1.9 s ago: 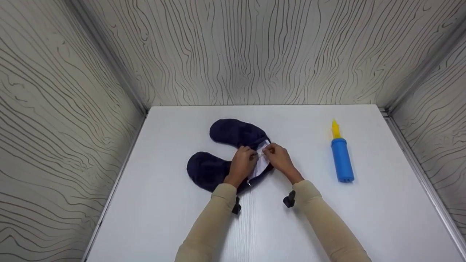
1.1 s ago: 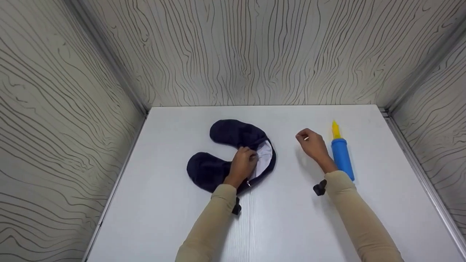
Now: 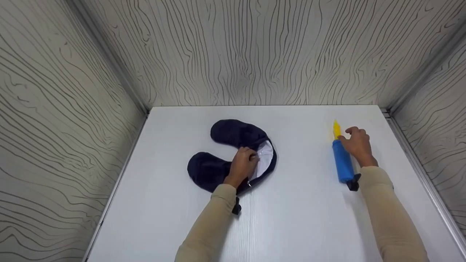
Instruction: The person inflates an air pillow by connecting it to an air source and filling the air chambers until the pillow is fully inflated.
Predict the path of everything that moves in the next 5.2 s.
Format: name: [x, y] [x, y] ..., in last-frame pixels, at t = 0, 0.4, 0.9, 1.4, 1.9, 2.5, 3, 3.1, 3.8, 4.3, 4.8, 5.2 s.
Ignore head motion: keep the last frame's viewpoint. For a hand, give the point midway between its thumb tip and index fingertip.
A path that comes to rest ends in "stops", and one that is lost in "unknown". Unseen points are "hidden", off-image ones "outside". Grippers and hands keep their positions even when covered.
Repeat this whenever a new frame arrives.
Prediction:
blue hand pump with yellow nozzle: [341, 155] [342, 156] [342, 155] [341, 156] [341, 156] [344, 156] [343, 153] [341, 152] [336, 150] [332, 149] [330, 148] [327, 148]
right hand: [349, 140] [349, 144] [344, 149] [343, 151] [344, 153] [346, 150] [342, 145] [340, 147] [330, 145] [325, 146] [320, 147] [318, 147]

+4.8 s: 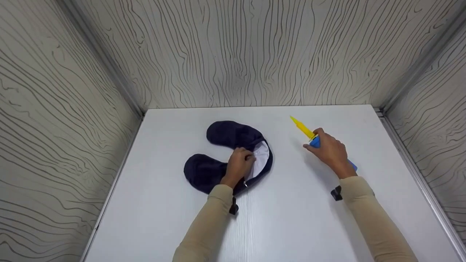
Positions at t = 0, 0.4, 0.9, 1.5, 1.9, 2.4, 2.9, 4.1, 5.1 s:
blue hand pump with yellow nozzle: [325, 148] [322, 148] [317, 152] [309, 157] [304, 160] [300, 164] [299, 165] [294, 160] [291, 158]
right hand: [315, 146] [313, 147] [308, 152] [299, 159] [294, 165] [289, 170] [289, 171] [284, 166] [281, 164]

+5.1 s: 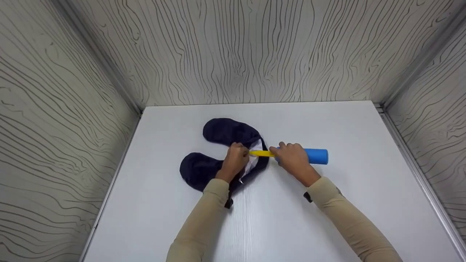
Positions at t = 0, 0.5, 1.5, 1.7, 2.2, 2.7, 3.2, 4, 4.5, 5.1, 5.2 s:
navy U-shaped inflatable neck pillow: [244, 140] [244, 139] [229, 138] [223, 142] [222, 151] [220, 151] [212, 152] stops
blue hand pump with yellow nozzle: [291, 155] [291, 155] [277, 152] [276, 152] [274, 152] [273, 152] [276, 150] [273, 152] [267, 151] [274, 149] [276, 148]
left hand: [252, 161] [253, 158] [239, 155] [249, 151] [263, 154] [259, 154] [251, 152] [255, 153] [259, 152] [254, 152] [253, 152]

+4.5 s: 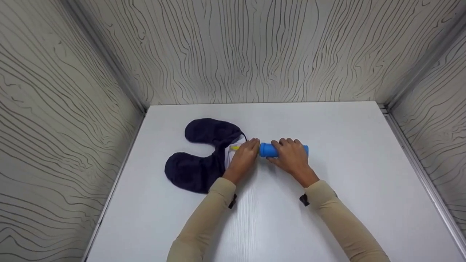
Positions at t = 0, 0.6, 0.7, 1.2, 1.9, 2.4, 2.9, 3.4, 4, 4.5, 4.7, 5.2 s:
blue hand pump with yellow nozzle: [270, 150] [277, 148] [279, 147] [289, 145] [269, 148] [268, 147] [283, 147] [285, 149] [270, 149] [273, 147] [278, 147] [287, 149]
left hand: [262, 151] [257, 151] [256, 151] [252, 150] [258, 150] [256, 149] [253, 148] [254, 150] [259, 150] [256, 147] [255, 147] [252, 148]
right hand: [275, 156] [284, 154] [287, 154] [298, 151] [275, 153] [275, 154] [292, 154] [294, 155] [275, 154] [280, 153] [286, 154] [296, 156]

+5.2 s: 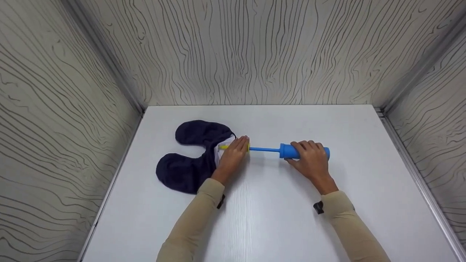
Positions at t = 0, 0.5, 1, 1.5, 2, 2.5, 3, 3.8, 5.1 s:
navy U-shaped inflatable neck pillow: [210, 153] [211, 153] [214, 153] [209, 153] [206, 153] [212, 154] [219, 155] [207, 154] [214, 154]
blue hand pump with yellow nozzle: [285, 151] [269, 153] [264, 152] [273, 152] [286, 152] [278, 154] [270, 155] [282, 151] [266, 152]
left hand: [250, 149] [253, 150] [254, 151] [249, 149] [245, 150] [255, 153] [261, 155] [246, 151] [254, 152]
right hand: [294, 158] [274, 158] [268, 158] [281, 159] [297, 157] [287, 159] [278, 160] [292, 157] [274, 157]

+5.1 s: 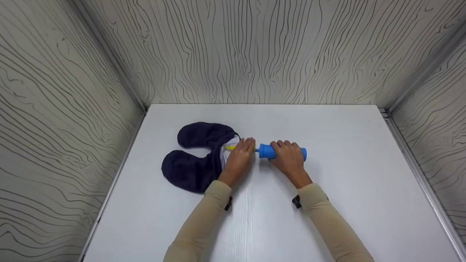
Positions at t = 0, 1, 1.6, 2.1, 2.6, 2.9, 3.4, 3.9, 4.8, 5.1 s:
blue hand pump with yellow nozzle: [268, 151] [284, 150] [266, 150] [273, 149] [285, 148] [288, 147] [275, 148] [265, 150] [284, 148] [278, 149]
left hand: [256, 151] [250, 150] [257, 151] [254, 150] [248, 148] [247, 148] [252, 148] [257, 150] [248, 147] [249, 147]
right hand: [276, 157] [294, 155] [274, 154] [281, 154] [295, 153] [300, 151] [284, 153] [274, 154] [294, 153] [287, 154]

